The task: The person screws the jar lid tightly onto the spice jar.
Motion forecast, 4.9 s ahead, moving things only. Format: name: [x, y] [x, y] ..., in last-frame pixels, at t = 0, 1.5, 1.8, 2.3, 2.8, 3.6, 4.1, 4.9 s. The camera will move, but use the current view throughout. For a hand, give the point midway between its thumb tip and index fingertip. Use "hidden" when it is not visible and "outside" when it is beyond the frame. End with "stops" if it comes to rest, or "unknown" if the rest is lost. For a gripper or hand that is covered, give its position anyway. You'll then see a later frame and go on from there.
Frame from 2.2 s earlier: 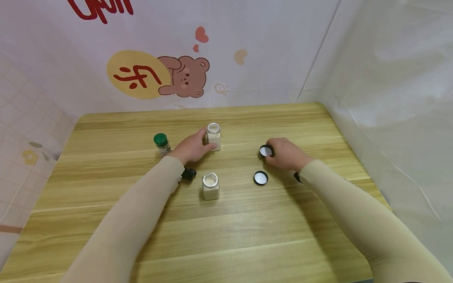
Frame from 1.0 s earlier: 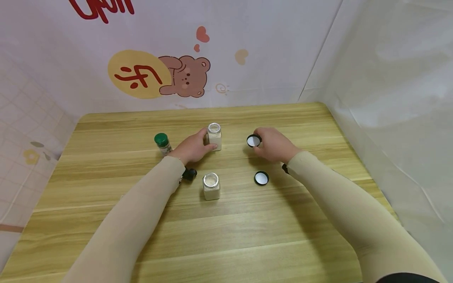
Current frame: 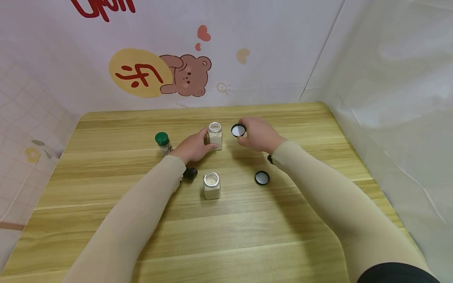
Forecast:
black round jar lid with white liner: [239, 130] [229, 127] [228, 127] [228, 127] [228, 126] [226, 125] stops
right hand: [240, 134] [231, 130] [230, 130] [229, 129] [229, 128] [227, 126] stops

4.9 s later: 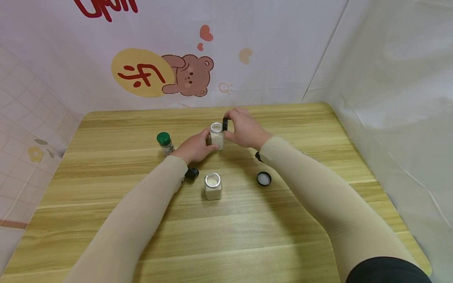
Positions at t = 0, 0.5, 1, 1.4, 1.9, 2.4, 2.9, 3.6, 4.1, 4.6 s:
black round jar lid with white liner: [225, 124] [223, 124] [221, 125] [220, 126] [219, 126] stops
right hand: [225, 126] [223, 126] [221, 127] [220, 128] [218, 129] stops

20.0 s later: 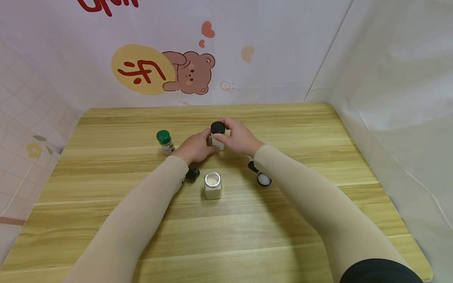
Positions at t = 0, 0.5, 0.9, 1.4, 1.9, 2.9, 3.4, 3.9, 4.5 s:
left hand: [217, 143] [217, 143] [218, 142] [218, 141] [213, 138] [201, 141] [202, 166] [209, 186] [213, 187]
right hand: [214, 130] [215, 130] [215, 130] [214, 130] [217, 127] [244, 141] [256, 162] [262, 178] [265, 181]

